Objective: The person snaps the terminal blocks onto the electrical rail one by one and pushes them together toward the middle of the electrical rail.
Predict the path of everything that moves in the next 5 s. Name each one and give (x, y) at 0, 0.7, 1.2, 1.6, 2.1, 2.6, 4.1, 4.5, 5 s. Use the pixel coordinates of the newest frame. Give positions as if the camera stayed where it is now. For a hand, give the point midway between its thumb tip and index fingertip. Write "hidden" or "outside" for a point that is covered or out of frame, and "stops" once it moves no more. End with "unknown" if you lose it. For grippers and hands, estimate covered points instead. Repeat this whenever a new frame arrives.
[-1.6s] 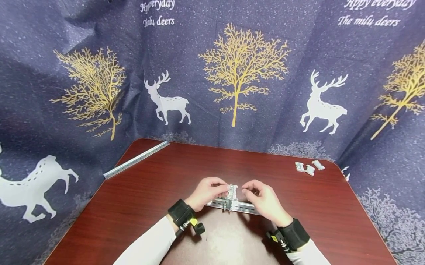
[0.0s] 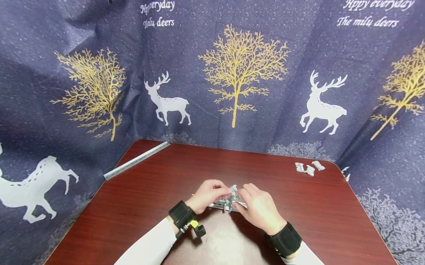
gray terminal block: (234, 192) (235, 192) (240, 189) (240, 194) (239, 200) (238, 202) stops
left hand: (229, 193) (230, 195) (226, 192) (222, 202) (220, 207) stops
right hand: (237, 200) (244, 199) (245, 197) (243, 201) (242, 206) (240, 208) (236, 212) stops

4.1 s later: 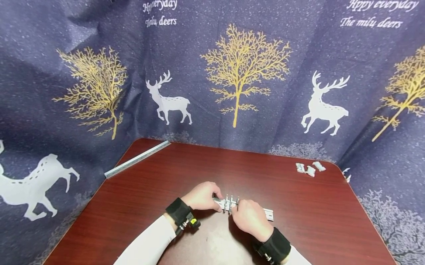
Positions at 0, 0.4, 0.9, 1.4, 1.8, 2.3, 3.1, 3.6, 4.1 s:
left hand: (221, 207) (221, 207) (221, 207) (221, 207) (224, 207) (227, 207) (231, 208) (231, 209) (227, 207)

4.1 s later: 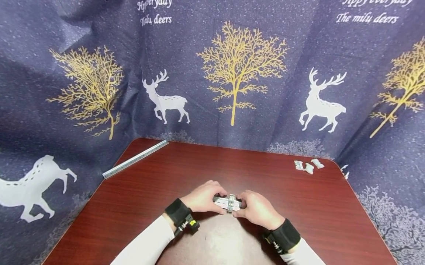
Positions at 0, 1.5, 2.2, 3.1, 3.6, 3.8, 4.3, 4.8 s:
slotted metal DIN rail: (230, 205) (230, 205) (229, 205) (229, 206) (229, 205) (230, 201) (231, 174) (233, 159)
gray terminal block: (232, 204) (232, 204) (232, 204) (232, 204) (232, 204) (233, 200) (234, 172) (235, 157)
gray terminal block: (229, 203) (229, 203) (229, 203) (229, 203) (229, 204) (229, 199) (231, 172) (232, 157)
gray terminal block: (230, 203) (230, 203) (230, 203) (230, 203) (230, 204) (230, 200) (233, 172) (233, 157)
left hand: (225, 206) (193, 199) (193, 200) (193, 200) (193, 200) (194, 196) (199, 172) (203, 155)
right hand: (236, 211) (264, 217) (264, 217) (264, 217) (264, 217) (264, 211) (261, 179) (260, 165)

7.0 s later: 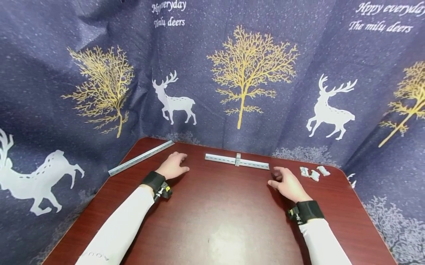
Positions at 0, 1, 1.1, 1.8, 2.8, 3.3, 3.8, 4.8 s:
slotted metal DIN rail: (141, 158) (141, 158) (141, 158) (142, 157) (145, 167) (163, 171) (176, 178) (197, 189)
left hand: (187, 162) (142, 154) (140, 156) (139, 161) (142, 173) (158, 177) (170, 183) (183, 193)
right hand: (271, 174) (264, 188) (258, 187) (211, 180) (201, 178) (202, 174) (204, 175) (223, 190)

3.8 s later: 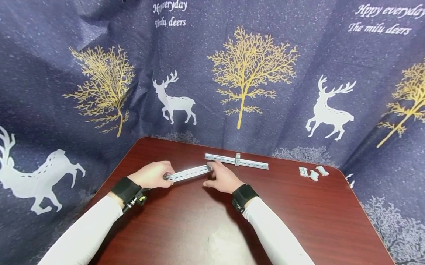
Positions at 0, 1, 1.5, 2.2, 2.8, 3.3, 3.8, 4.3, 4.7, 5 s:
slotted metal DIN rail: (177, 177) (197, 188) (212, 196) (228, 208) (232, 210) (233, 211) stops
left hand: (171, 183) (183, 192) (189, 198) (201, 208) (203, 208) (205, 210) stops
right hand: (204, 174) (223, 190) (241, 199) (257, 216) (263, 222) (265, 223) stops

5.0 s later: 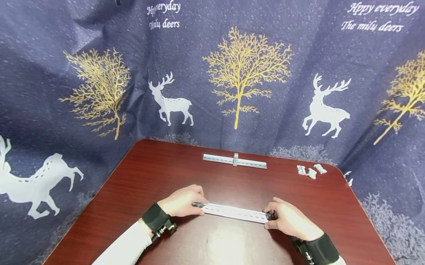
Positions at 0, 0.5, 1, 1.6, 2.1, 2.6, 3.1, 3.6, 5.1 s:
gray terminal block: (301, 170) (301, 170) (301, 170) (300, 169) (299, 169) (295, 169) (288, 170) (273, 173) (228, 198)
left hand: (205, 212) (205, 211) (204, 210) (204, 211) (204, 211) (204, 210) (205, 210) (204, 210) (222, 194)
right hand: (263, 223) (280, 195) (300, 175) (301, 176) (302, 176) (298, 175) (290, 175) (276, 178) (232, 206)

